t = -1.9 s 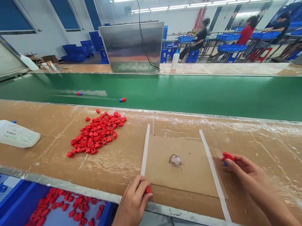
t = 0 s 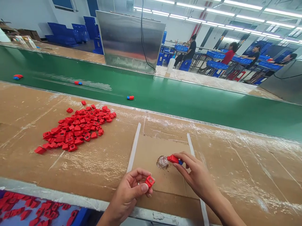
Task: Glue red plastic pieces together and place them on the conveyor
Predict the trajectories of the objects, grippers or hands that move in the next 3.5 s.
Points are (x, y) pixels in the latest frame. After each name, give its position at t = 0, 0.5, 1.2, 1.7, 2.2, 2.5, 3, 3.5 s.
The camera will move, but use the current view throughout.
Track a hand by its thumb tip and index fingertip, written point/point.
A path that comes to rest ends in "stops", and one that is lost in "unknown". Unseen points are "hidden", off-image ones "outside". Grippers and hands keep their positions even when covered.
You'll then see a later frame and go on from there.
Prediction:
red and blue plastic assembly: (174, 159) (174, 158) (161, 179) (161, 182) stops
small red plastic block: (150, 181) (149, 178) (150, 180) (151, 181) (153, 177) stops
left hand: (150, 185)/(150, 176) (152, 184)/(149, 173) (156, 188)/(154, 176) (156, 186)/(157, 179) (158, 184)/(157, 173) (163, 187)/(163, 181) (157, 187)/(160, 192) (159, 185)/(161, 188)
right hand: (175, 162)/(172, 158) (176, 160)/(173, 156) (163, 185)/(161, 173) (161, 186)/(157, 182) (162, 184)/(160, 175) (167, 184)/(164, 178) (162, 186)/(158, 187) (162, 184)/(158, 180)

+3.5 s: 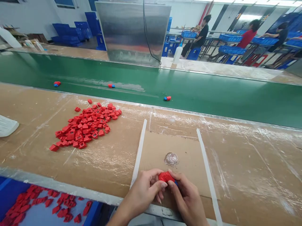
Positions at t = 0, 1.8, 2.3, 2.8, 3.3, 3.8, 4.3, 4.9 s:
red and blue plastic assembly: (168, 99) (168, 99) (184, 87) (202, 126) (186, 160) (180, 161) (183, 162) (170, 180)
small red plastic block: hidden (113, 138) (125, 149) (140, 162) (161, 179) stops
left hand: (167, 183)/(169, 186) (115, 139)/(114, 139) unknown

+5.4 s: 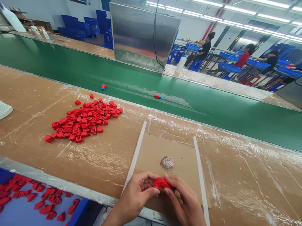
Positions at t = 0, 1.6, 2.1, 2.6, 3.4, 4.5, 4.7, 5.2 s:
red and blue plastic assembly: (157, 96) (157, 96) (172, 92) (194, 105) (214, 188) (180, 167) (181, 166) (166, 182)
small red plastic block: hidden (100, 133) (111, 142) (126, 154) (154, 178) (155, 183) stops
left hand: (161, 190)/(163, 181) (98, 130)/(103, 130) unknown

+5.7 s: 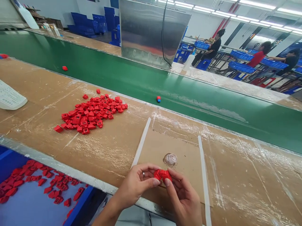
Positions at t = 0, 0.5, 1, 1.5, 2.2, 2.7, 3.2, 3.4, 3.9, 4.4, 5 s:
red and blue plastic assembly: (165, 175) (164, 178) (164, 178) (166, 182) (222, 214) hidden hidden hidden hidden hidden hidden
small red plastic block: (158, 175) (157, 178) (158, 178) (160, 180) (210, 212) hidden hidden hidden hidden hidden hidden
red and blue plastic assembly: (159, 99) (159, 99) (159, 99) (159, 99) (159, 99) (159, 99) (159, 99) (159, 99) (196, 88) (232, 87) (203, 152)
small red plastic block: hidden hidden hidden hidden hidden (100, 127) (112, 131) (118, 135) (128, 147) (142, 157) (163, 173)
left hand: (162, 181)/(163, 172) (160, 182)/(164, 175) (160, 178)/(165, 177) (154, 181)/(152, 156) unknown
right hand: (167, 182)/(167, 172) (165, 183)/(161, 181) (166, 181)/(161, 180) (168, 188)/(168, 178) (228, 223)/(232, 225) unknown

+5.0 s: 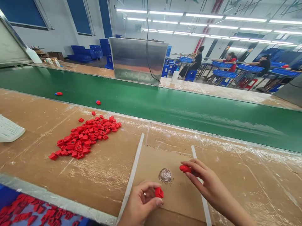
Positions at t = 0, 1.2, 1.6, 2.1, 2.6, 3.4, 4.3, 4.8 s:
red and blue plastic assembly: (186, 169) (164, 172) (162, 171) (160, 189) (159, 192) (165, 194) (169, 194) (169, 196)
small red plastic block: (159, 193) (155, 190) (156, 191) (158, 193) (157, 194) (160, 199) (162, 198) (162, 201)
left hand: (162, 198)/(161, 186) (158, 196)/(157, 186) (160, 199)/(157, 185) (161, 201)/(160, 188) (162, 201)/(162, 190) (163, 200)/(167, 204) (166, 203)/(169, 204) (165, 202)/(167, 210)
right hand: (188, 171)/(181, 164) (178, 175)/(171, 170) (179, 174)/(173, 167) (170, 198)/(168, 183) (168, 201)/(164, 187) (170, 205)/(165, 193) (172, 202)/(166, 192) (171, 205)/(165, 196)

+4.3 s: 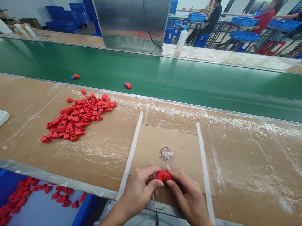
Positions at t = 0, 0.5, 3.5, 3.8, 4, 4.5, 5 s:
red and blue plastic assembly: (127, 85) (127, 85) (150, 93) (170, 115) (189, 148) (170, 160) (165, 163)
right hand: (170, 180)/(164, 171) (169, 182)/(163, 175) (160, 97)/(161, 100) (180, 118)/(178, 119) (192, 147)/(187, 144) (180, 154)/(174, 148) (177, 156)/(173, 150)

